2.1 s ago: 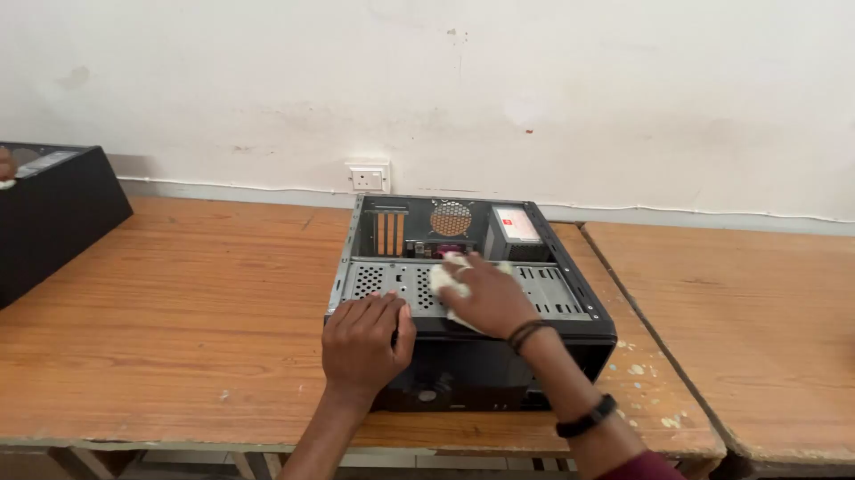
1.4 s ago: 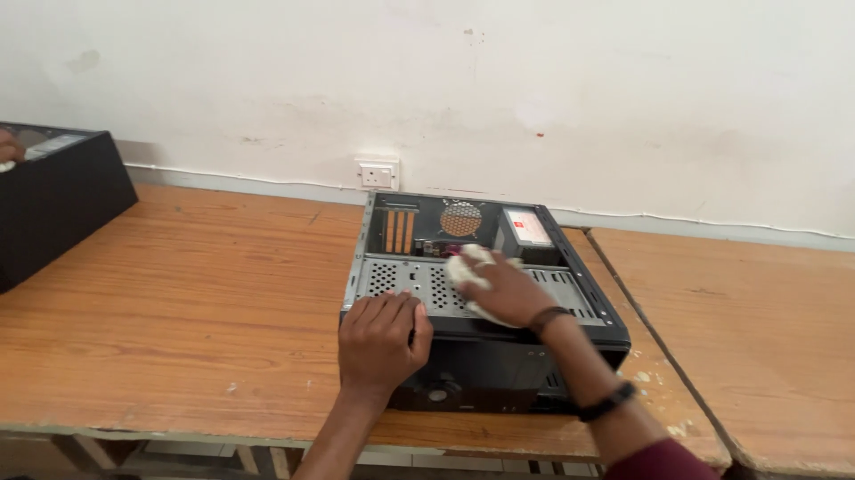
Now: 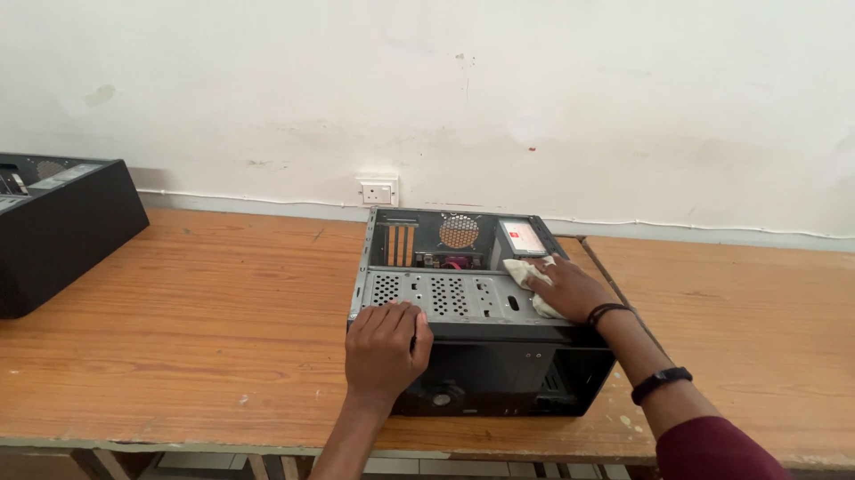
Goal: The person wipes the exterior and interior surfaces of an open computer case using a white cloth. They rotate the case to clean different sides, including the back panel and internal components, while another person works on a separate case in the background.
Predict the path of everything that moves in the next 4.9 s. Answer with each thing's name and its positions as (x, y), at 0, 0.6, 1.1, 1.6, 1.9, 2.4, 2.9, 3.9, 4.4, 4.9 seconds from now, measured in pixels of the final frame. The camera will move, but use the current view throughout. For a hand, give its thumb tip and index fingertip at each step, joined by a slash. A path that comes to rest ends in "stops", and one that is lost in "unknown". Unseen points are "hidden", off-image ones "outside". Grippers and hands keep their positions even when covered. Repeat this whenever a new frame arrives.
white cleaning cloth: (538, 283) (406, 271) (513, 278) (403, 278) (515, 280) (396, 272) (539, 280) (492, 280) (421, 285) (439, 283)
left hand: (420, 314)/(415, 313) (425, 312)/(416, 318) (425, 309)/(418, 308) (424, 310)/(416, 306) (424, 311)/(418, 311) (436, 316)/(417, 270) (436, 312)/(418, 277) (497, 294)/(473, 253) (397, 277)/(401, 276) (441, 286)/(433, 258)
right hand: (525, 279)/(521, 269) (402, 286)/(392, 259) (498, 272)/(504, 263) (404, 283)/(393, 267) (508, 274)/(501, 257) (404, 294)/(397, 277) (530, 276)/(530, 255) (515, 274)/(492, 272) (510, 282)/(507, 279) (515, 286)/(509, 276)

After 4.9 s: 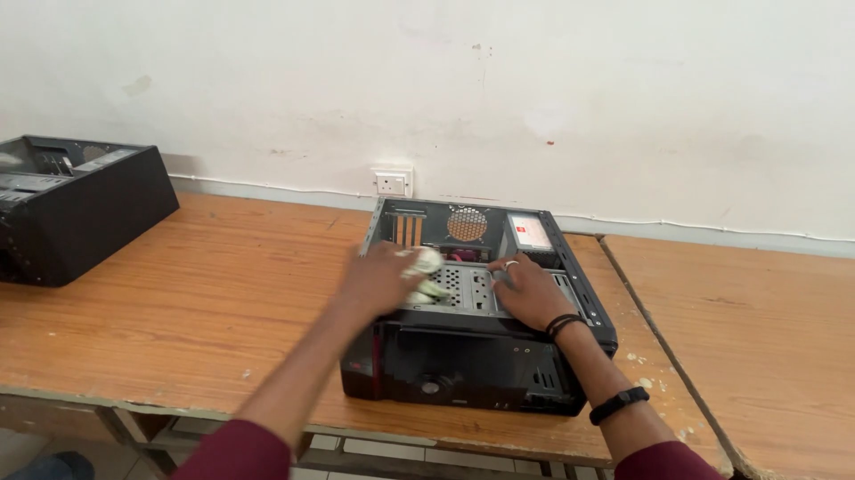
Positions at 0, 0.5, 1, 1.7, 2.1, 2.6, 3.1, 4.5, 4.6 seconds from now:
white cleaning cloth: (421, 275) (489, 283) (462, 285) (448, 300) (402, 303) (403, 343) (404, 364) (476, 385) (469, 379)
left hand: (422, 277)/(418, 250) (485, 285)/(490, 279) (453, 290)/(443, 287) (458, 300)/(448, 290) (420, 314)/(409, 292) (437, 367)/(419, 339) (410, 390)/(426, 367) (468, 405)/(488, 374) (460, 399)/(493, 376)

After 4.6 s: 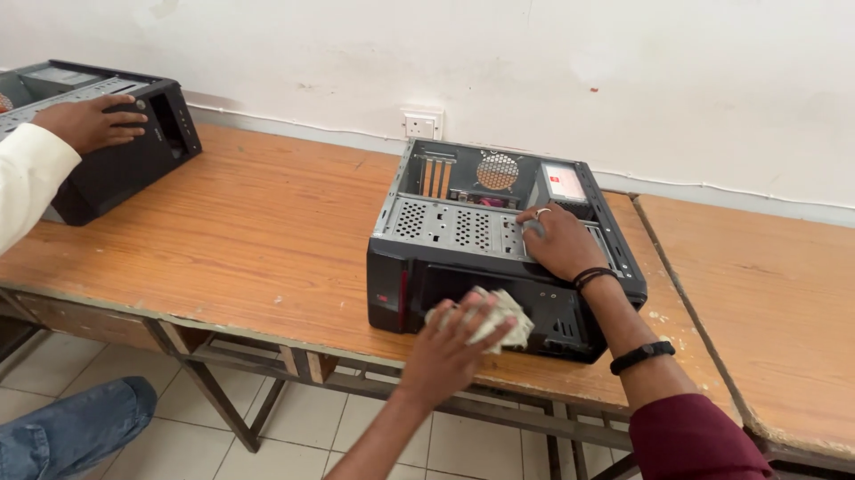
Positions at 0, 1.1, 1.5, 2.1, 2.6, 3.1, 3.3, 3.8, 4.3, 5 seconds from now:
white cleaning cloth: (489, 320) (470, 312) (431, 271) (431, 261) (434, 263) (469, 252) (540, 281) (462, 255) (468, 260) (531, 330)
left hand: (478, 339)/(514, 318) (480, 338)/(483, 302) (455, 296)/(435, 256) (446, 269)/(432, 247) (455, 274)/(440, 248) (478, 250)/(459, 238) (565, 287)/(551, 265) (475, 255)/(457, 231) (477, 268)/(466, 244) (551, 350)/(532, 308)
right hand: (530, 231)/(523, 224) (527, 229)/(521, 224) (529, 229)/(523, 225) (528, 231)/(522, 228) (589, 254)/(580, 240) (578, 262)/(568, 246) (583, 262)/(571, 248) (590, 257)/(575, 241) (597, 253)/(577, 245) (600, 250)/(577, 243)

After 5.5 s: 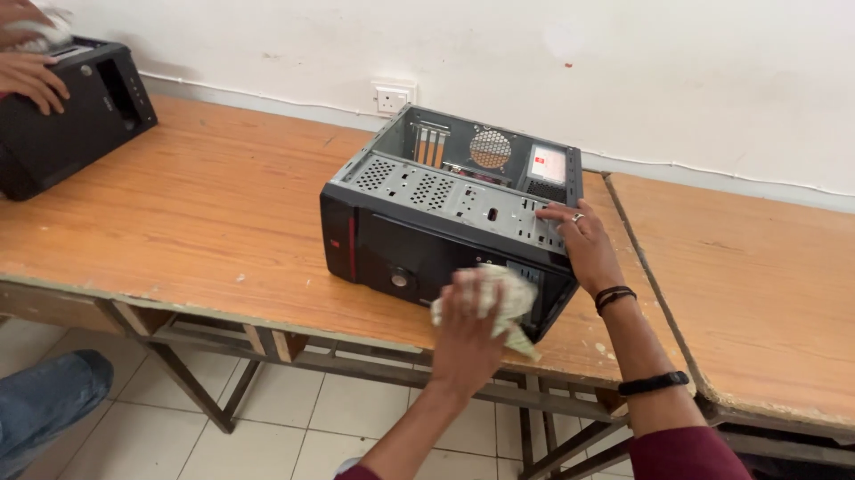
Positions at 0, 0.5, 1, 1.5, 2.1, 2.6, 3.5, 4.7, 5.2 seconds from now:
black open computer case: (460, 221) (460, 221) (460, 221) (460, 221) (460, 221) (460, 221) (441, 210) (466, 214) (474, 218)
white cleaning cloth: (492, 304) (399, 248) (437, 252) (470, 259) (382, 235) (410, 236) (385, 244) (378, 229) (410, 238)
left hand: (504, 312)/(479, 272) (411, 253)/(389, 222) (435, 259)/(456, 241) (481, 271)/(494, 250) (397, 239)/(388, 216) (443, 249)/(430, 215) (438, 242)/(430, 226) (445, 220)/(434, 219) (478, 236)/(461, 215)
right hand: (563, 221)/(540, 218) (565, 218)/(538, 218) (564, 217)/(538, 216) (563, 227)/(539, 219) (562, 224)/(538, 220) (561, 238)/(540, 225) (455, 224)/(455, 199) (462, 236)/(468, 228) (518, 230)/(528, 227)

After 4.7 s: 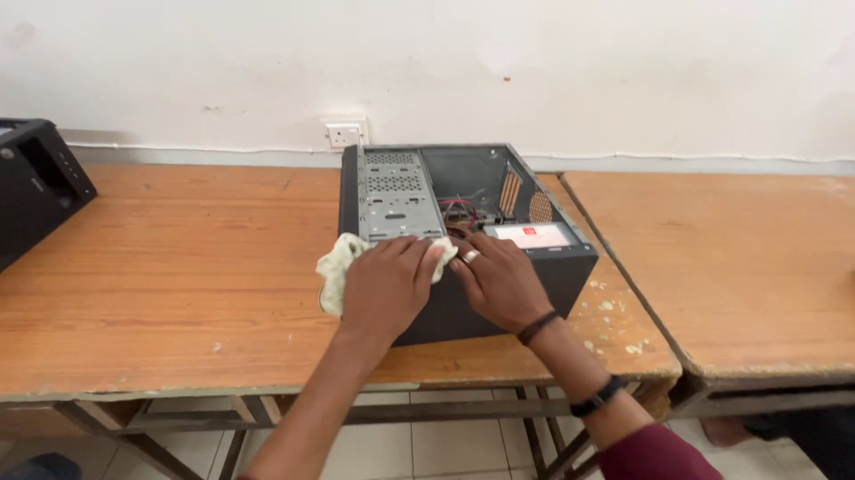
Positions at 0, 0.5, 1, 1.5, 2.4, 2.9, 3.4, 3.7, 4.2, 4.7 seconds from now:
white cleaning cloth: (371, 269) (403, 272) (388, 275) (385, 276) (381, 279) (394, 280) (442, 277) (376, 285) (430, 282) (436, 294)
left hand: (437, 250)/(425, 250) (471, 259)/(450, 240) (451, 260)/(429, 244) (448, 268)/(424, 248) (439, 264)/(415, 249) (446, 281)/(427, 246) (494, 278)/(475, 244) (429, 282)/(410, 251) (480, 286)/(469, 252) (484, 313)/(487, 278)
right hand: (455, 261)/(458, 252) (507, 246)/(515, 241) (510, 245)/(519, 245) (508, 246)/(517, 244) (511, 244)/(518, 239) (510, 247)/(516, 242) (510, 248)/(514, 239) (512, 247)/(516, 242) (511, 250)/(517, 245) (514, 249)/(517, 250)

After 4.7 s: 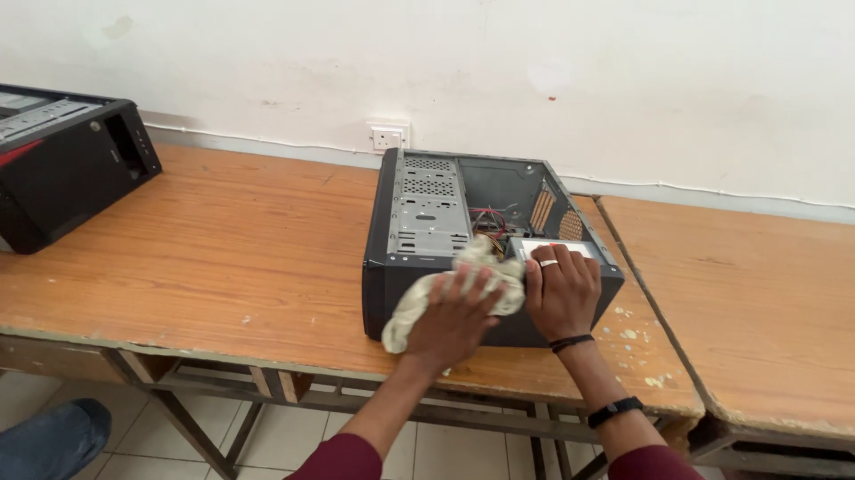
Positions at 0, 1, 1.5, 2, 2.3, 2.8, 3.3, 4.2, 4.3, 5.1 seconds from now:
white cleaning cloth: (452, 293) (459, 296) (487, 307) (466, 318) (448, 286) (496, 289) (401, 279) (427, 279) (472, 289) (461, 286)
left hand: (496, 318)/(503, 283) (473, 305)/(523, 308) (504, 322)/(557, 321) (478, 336)/(525, 336) (482, 307)/(514, 286) (539, 304)/(566, 283) (440, 288)/(450, 259) (468, 287)/(466, 254) (515, 298)/(512, 263) (507, 291)/(494, 256)
right hand: (532, 258)/(535, 260) (572, 275)/(563, 258) (577, 282)/(565, 260) (573, 282)/(569, 264) (573, 281)/(567, 261) (582, 280)/(570, 259) (563, 282)/(558, 270) (541, 289)/(545, 268) (542, 292)/(548, 270) (534, 291)/(546, 270)

